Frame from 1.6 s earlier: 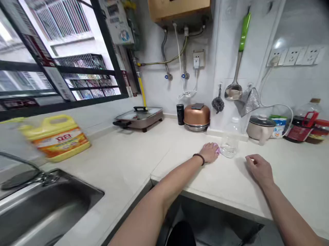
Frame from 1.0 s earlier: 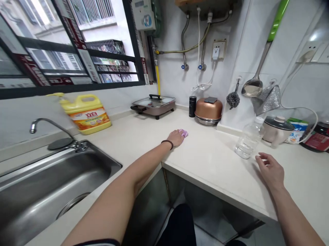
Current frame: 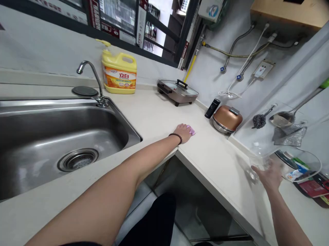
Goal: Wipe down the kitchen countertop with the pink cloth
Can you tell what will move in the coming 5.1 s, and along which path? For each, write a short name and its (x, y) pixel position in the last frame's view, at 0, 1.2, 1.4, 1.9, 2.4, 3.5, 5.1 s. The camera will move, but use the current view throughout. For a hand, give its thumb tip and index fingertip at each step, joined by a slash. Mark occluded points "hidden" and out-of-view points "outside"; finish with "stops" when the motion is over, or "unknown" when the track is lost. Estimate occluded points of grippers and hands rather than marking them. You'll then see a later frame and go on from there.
pink cloth: (191, 131) (205, 140) (231, 161) (222, 140) (214, 133) (206, 120) (188, 110)
clear plastic water bottle: (262, 166) (294, 186) (294, 186) (294, 186) (294, 186) (294, 186) hidden
left hand: (191, 134)/(191, 130) (207, 144)/(205, 137) (231, 164)/(230, 156) (221, 141)/(221, 138) (216, 136)/(215, 134) (208, 123)/(208, 120) (189, 113)/(189, 109)

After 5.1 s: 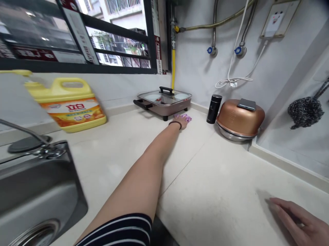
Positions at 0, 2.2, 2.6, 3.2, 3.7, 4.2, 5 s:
pink cloth: (186, 118) (115, 132) (119, 163) (161, 153) (149, 148) (270, 206) (175, 172)
left hand: (188, 122)/(188, 116) (118, 135)/(115, 127) (122, 175)/(127, 158) (161, 160)/(164, 147) (154, 154)/(154, 144) outside/(285, 215) (178, 192)/(181, 167)

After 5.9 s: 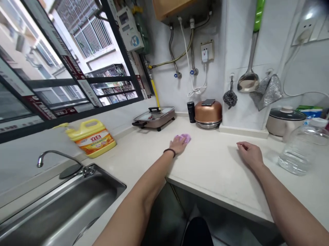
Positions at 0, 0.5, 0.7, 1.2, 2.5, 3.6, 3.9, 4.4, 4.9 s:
pink cloth: (185, 139) (236, 149) (244, 166) (202, 147) (228, 166) (231, 164) (214, 148) (221, 165) (166, 149)
left hand: (187, 143)/(186, 138) (248, 161)/(242, 148) (248, 172)/(251, 167) (202, 150)/(203, 146) (231, 175)/(236, 167) (230, 169)/(233, 165) (214, 151)/(211, 150) (221, 169)/(221, 163) (165, 150)/(165, 150)

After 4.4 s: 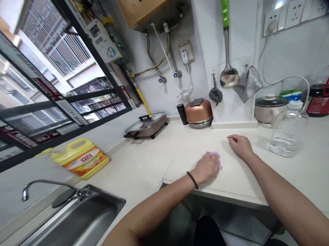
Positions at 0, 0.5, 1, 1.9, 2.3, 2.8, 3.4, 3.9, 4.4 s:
pink cloth: (217, 161) (161, 155) (222, 175) (182, 152) (190, 135) (179, 152) (181, 147) hidden hidden
left hand: (218, 164)/(217, 159) (161, 155)/(161, 155) (222, 181)/(222, 173) (180, 151)/(180, 150) (189, 135)/(188, 132) (178, 150)/(179, 149) (180, 147)/(180, 145) (236, 141)/(234, 138) (191, 137)/(190, 134)
right hand: (230, 139)/(227, 139) (231, 139)/(228, 139) (231, 140)/(229, 140) (225, 142)/(223, 142) (223, 143)/(222, 145) (226, 143)/(225, 144) (224, 142)/(222, 144) (228, 139)/(226, 139) (226, 139)/(224, 140)

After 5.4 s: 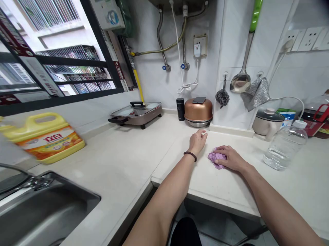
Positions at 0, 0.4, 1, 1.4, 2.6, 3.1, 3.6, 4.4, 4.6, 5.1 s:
pink cloth: (216, 159) (232, 142) (221, 136) (230, 143) (202, 184) (266, 187) (311, 184) outside outside outside
clear plastic water bottle: (284, 147) (284, 147) (284, 147) (284, 147) (284, 147) (284, 147) (284, 147) (284, 147) (289, 140) (275, 144)
left hand: (205, 134)/(205, 132) (204, 136)/(205, 133) (206, 133)/(208, 134) (203, 134)/(204, 136) (207, 136)/(208, 137) (206, 137)/(207, 138) (208, 134)/(208, 139) (283, 159)/(255, 134) (291, 153)/(266, 133) (253, 154)/(255, 134)
right hand: (214, 160)/(212, 153) (234, 141)/(233, 140) (214, 141)/(212, 138) (222, 146)/(221, 142) (199, 207)/(191, 194) (269, 198)/(259, 183) (306, 191)/(299, 180) outside outside outside/(328, 180)

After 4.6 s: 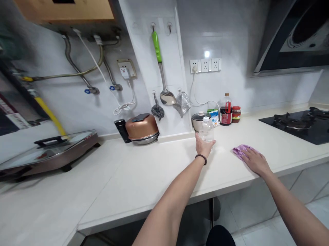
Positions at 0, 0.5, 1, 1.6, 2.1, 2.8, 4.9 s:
pink cloth: (243, 152) (242, 152) (243, 152) (244, 153) (233, 158) (200, 138) (230, 134)
clear plastic water bottle: (207, 133) (196, 140) (201, 141) (176, 140) (167, 143) (162, 142) (164, 141)
left hand: (214, 141)/(198, 132) (191, 152)/(190, 135) (197, 153)/(195, 136) (181, 145)/(171, 133) (173, 147)/(161, 137) (166, 142)/(153, 133) (183, 153)/(176, 159)
right hand: (242, 154)/(241, 149) (241, 154)/(240, 150) (242, 155)/(240, 150) (243, 155)/(242, 149) (230, 167)/(229, 161) (195, 140)/(197, 137) (223, 136)/(222, 134)

